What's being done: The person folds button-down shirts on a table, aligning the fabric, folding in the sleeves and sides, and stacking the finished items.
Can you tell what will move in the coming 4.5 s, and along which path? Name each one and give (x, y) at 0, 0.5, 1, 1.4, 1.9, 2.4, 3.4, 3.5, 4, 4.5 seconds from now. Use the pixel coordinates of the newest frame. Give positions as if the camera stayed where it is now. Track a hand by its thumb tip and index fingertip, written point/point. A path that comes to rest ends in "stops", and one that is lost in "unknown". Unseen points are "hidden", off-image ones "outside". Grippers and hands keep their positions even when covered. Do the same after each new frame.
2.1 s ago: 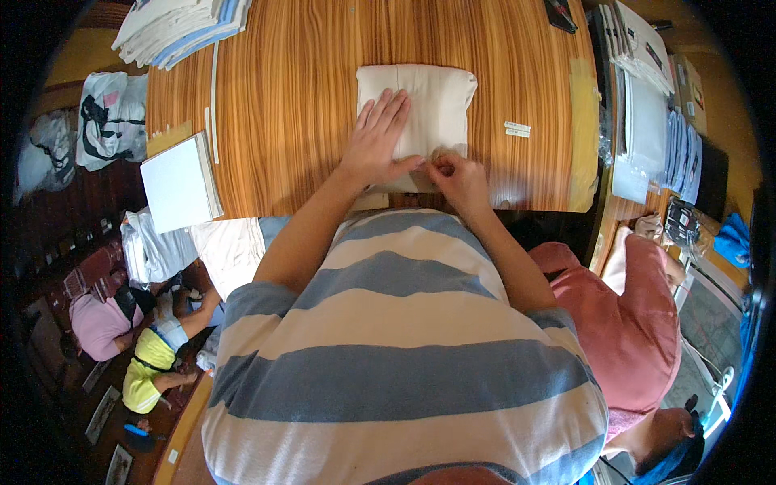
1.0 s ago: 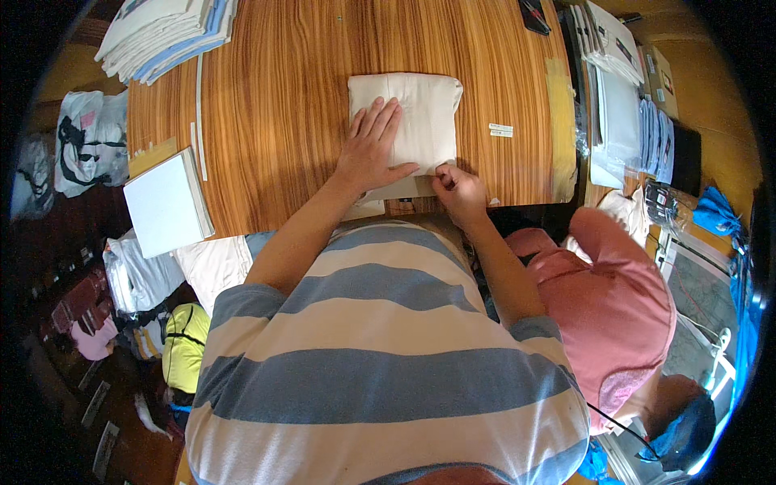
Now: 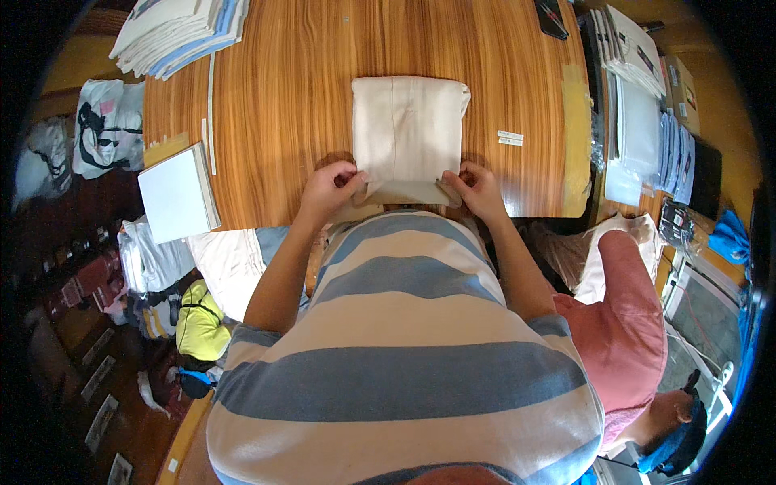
cream shirt with navy hang tag: (409, 137) (411, 136) (412, 142) (412, 148) (415, 151) (416, 144) (428, 183) (445, 164) (386, 136) (393, 136)
left hand: (363, 176)/(355, 174) (363, 194)/(363, 191) (351, 200)/(353, 192) (362, 214)/(358, 214) (357, 208)/(353, 196) (414, 186)/(415, 144) (380, 226)/(398, 204) (399, 208)/(404, 182) (339, 162)/(347, 163) (343, 138)/(327, 130)
right hand: (446, 177)/(450, 178) (462, 186)/(464, 181) (463, 194)/(465, 190) (460, 215)/(465, 212) (467, 209)/(469, 199) (424, 180)/(426, 146) (481, 213)/(478, 198) (498, 150)/(500, 133) (369, 161)/(391, 140) (400, 159)/(418, 148)

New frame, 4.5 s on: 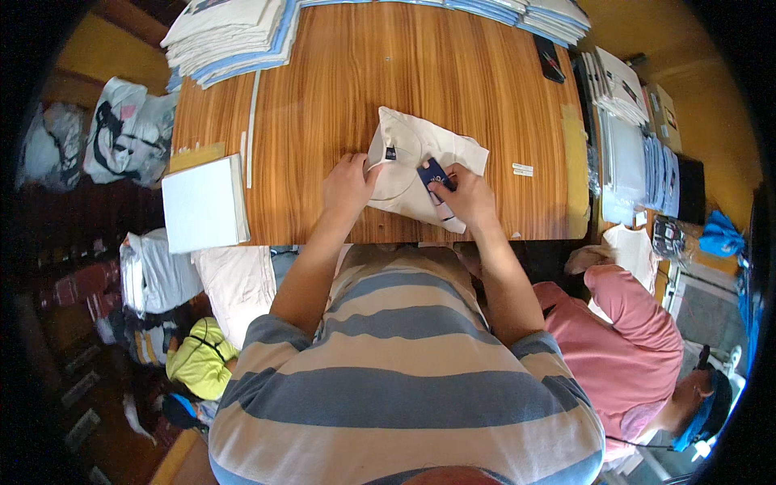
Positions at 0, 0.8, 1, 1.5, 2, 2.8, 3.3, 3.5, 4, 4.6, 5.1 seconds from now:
cream shirt with navy hang tag: (424, 167) (416, 171) (373, 131) (238, 16) (204, 10) stops
cream shirt with navy hang tag: (235, 285) (235, 285) (235, 285) (235, 285) (235, 285) (235, 285) (250, 284) (248, 287) (250, 384) (281, 434) (203, 323)
left hand: (380, 165)/(363, 159) (383, 152)/(363, 152) (330, 120)/(316, 119) (203, 2)/(192, 15) (260, 155)/(253, 148) (331, 400)/(330, 398) (306, 403)/(307, 398) (298, 397)/(298, 389) (243, 369)/(214, 367) (263, 449)/(254, 442) (217, 289)/(191, 284)
right hand: (432, 187)/(445, 179) (461, 178)/(465, 174) (426, 129)/(430, 123) outside/(302, 8) unknown

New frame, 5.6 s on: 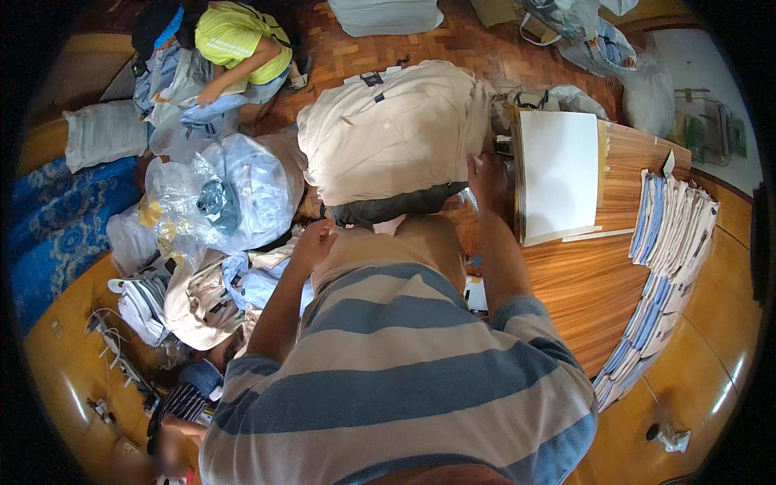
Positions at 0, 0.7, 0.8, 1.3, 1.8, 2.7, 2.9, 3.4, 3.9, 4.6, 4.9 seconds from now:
cream shirt with navy hang tag: (390, 133) (364, 228) (317, 257) (329, 337) (291, 271) (575, 405) (575, 377) (553, 302) (543, 351) (635, 412) (583, 376)
left hand: (337, 236)/(332, 223) (380, 316)/(422, 251) (353, 338)/(380, 311) (270, 392)/(259, 379) (262, 340)/(255, 330) (692, 296)/(706, 289) (655, 318)/(670, 315) (495, 275)/(495, 254) (580, 299)/(602, 250) unknown
right hand: (477, 156)/(484, 149) (379, 317)/(383, 291) (400, 346)/(411, 319) (439, 299)/(441, 289) (439, 250)/(424, 238) (545, 436)/(551, 434) (579, 400)/(587, 409) (502, 384)/(501, 388) (493, 446)/(497, 442) unknown

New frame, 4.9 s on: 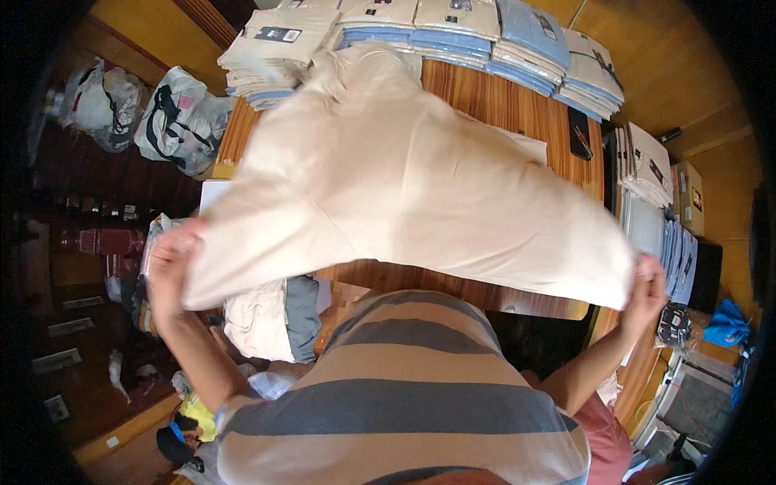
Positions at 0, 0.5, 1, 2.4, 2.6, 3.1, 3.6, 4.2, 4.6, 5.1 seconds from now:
cream shirt with navy hang tag: (400, 188) (425, 214) (444, 212) (400, 206) (392, 203) (391, 196) (405, 214) (405, 212) (394, 204) (389, 200)
left hand: (190, 244)/(190, 224) (327, 257)/(318, 234) (420, 170)/(420, 145) (338, 197)/(348, 177) (338, 195)/(348, 176) (340, 195)/(349, 177) (359, 185)/(368, 173) (364, 183)/(373, 167) (341, 189)/(351, 175) (330, 196)/(335, 181)
right hand: (641, 265)/(643, 255) (531, 321)/(546, 311) (506, 177)/(517, 160) (351, 200)/(353, 195) (346, 202)/(346, 196) (350, 201)/(349, 194) (371, 192)/(363, 185) (372, 188)/(372, 184) (354, 194)/(355, 189) (346, 195)/(348, 193)

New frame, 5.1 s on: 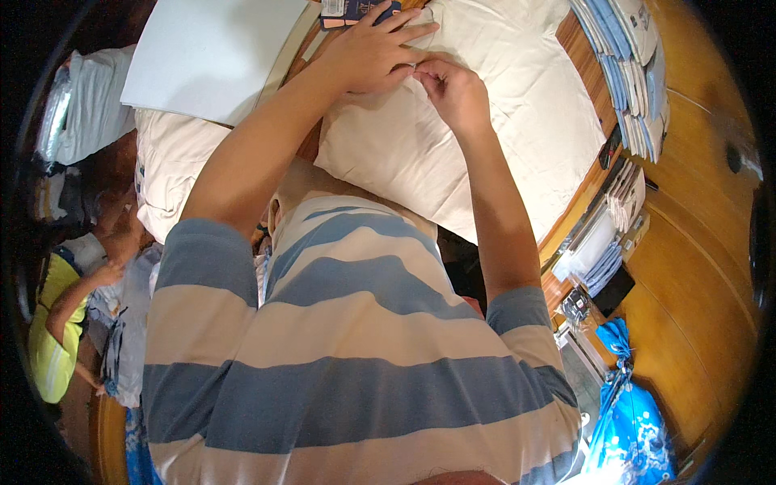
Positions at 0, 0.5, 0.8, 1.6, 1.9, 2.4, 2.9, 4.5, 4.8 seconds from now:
cream shirt with navy hang tag: (485, 121) (481, 119) (484, 121) (472, 120) (469, 126) (471, 139) (464, 140) (445, 150) (490, 155)
left hand: (411, 70)/(421, 53) (411, 71)/(425, 53) (411, 68)/(433, 53) (415, 63)/(433, 48) (411, 65)/(428, 49) (418, 66)/(436, 50) (420, 67)/(436, 49) (403, 52)/(422, 43) (469, 136)/(483, 129)
right hand: (418, 75)/(420, 73) (418, 74)/(425, 73) (425, 81)/(430, 79) (421, 76)/(425, 71) (417, 79)/(423, 72) (419, 87)/(421, 74) (423, 88)/(425, 79) (502, 265)/(501, 260) (514, 279)/(524, 272)

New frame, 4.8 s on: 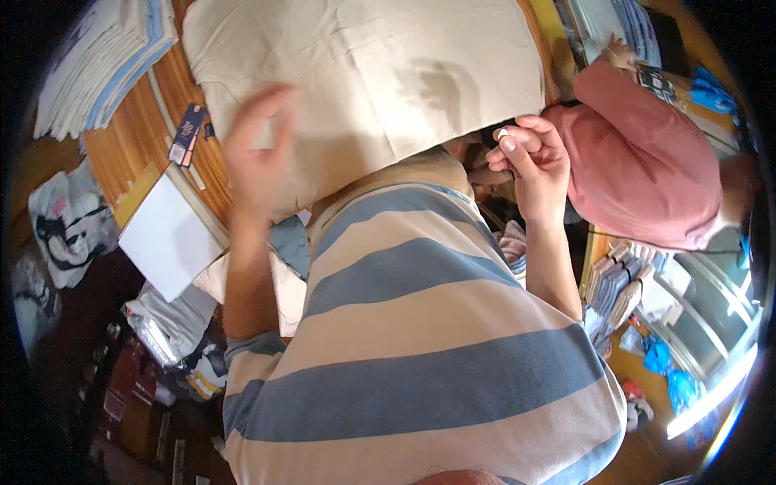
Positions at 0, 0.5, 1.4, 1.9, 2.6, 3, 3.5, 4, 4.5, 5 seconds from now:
cream shirt with navy hang tag: (370, 79) (370, 79) (370, 79) (370, 79) (358, 56) (365, 54) (350, 81) (376, 58) (359, 41) (344, 54)
left hand: (293, 109)/(295, 91) (522, 149)/(519, 137) (543, 191)/(537, 181) (508, 167)/(511, 155) (260, 118)/(243, 95) (218, 92)/(203, 109) (175, 121)/(164, 119) (249, 100)/(236, 70) (239, 132)/(228, 129) (274, 120)/(260, 118)
right hand: (506, 139)/(513, 120) (533, 140)/(542, 130) (544, 188)/(543, 173) (510, 152)/(512, 144) (502, 207)/(508, 208) (482, 106)/(486, 108) (512, 190)/(510, 192) (516, 125)/(520, 136) outside outside

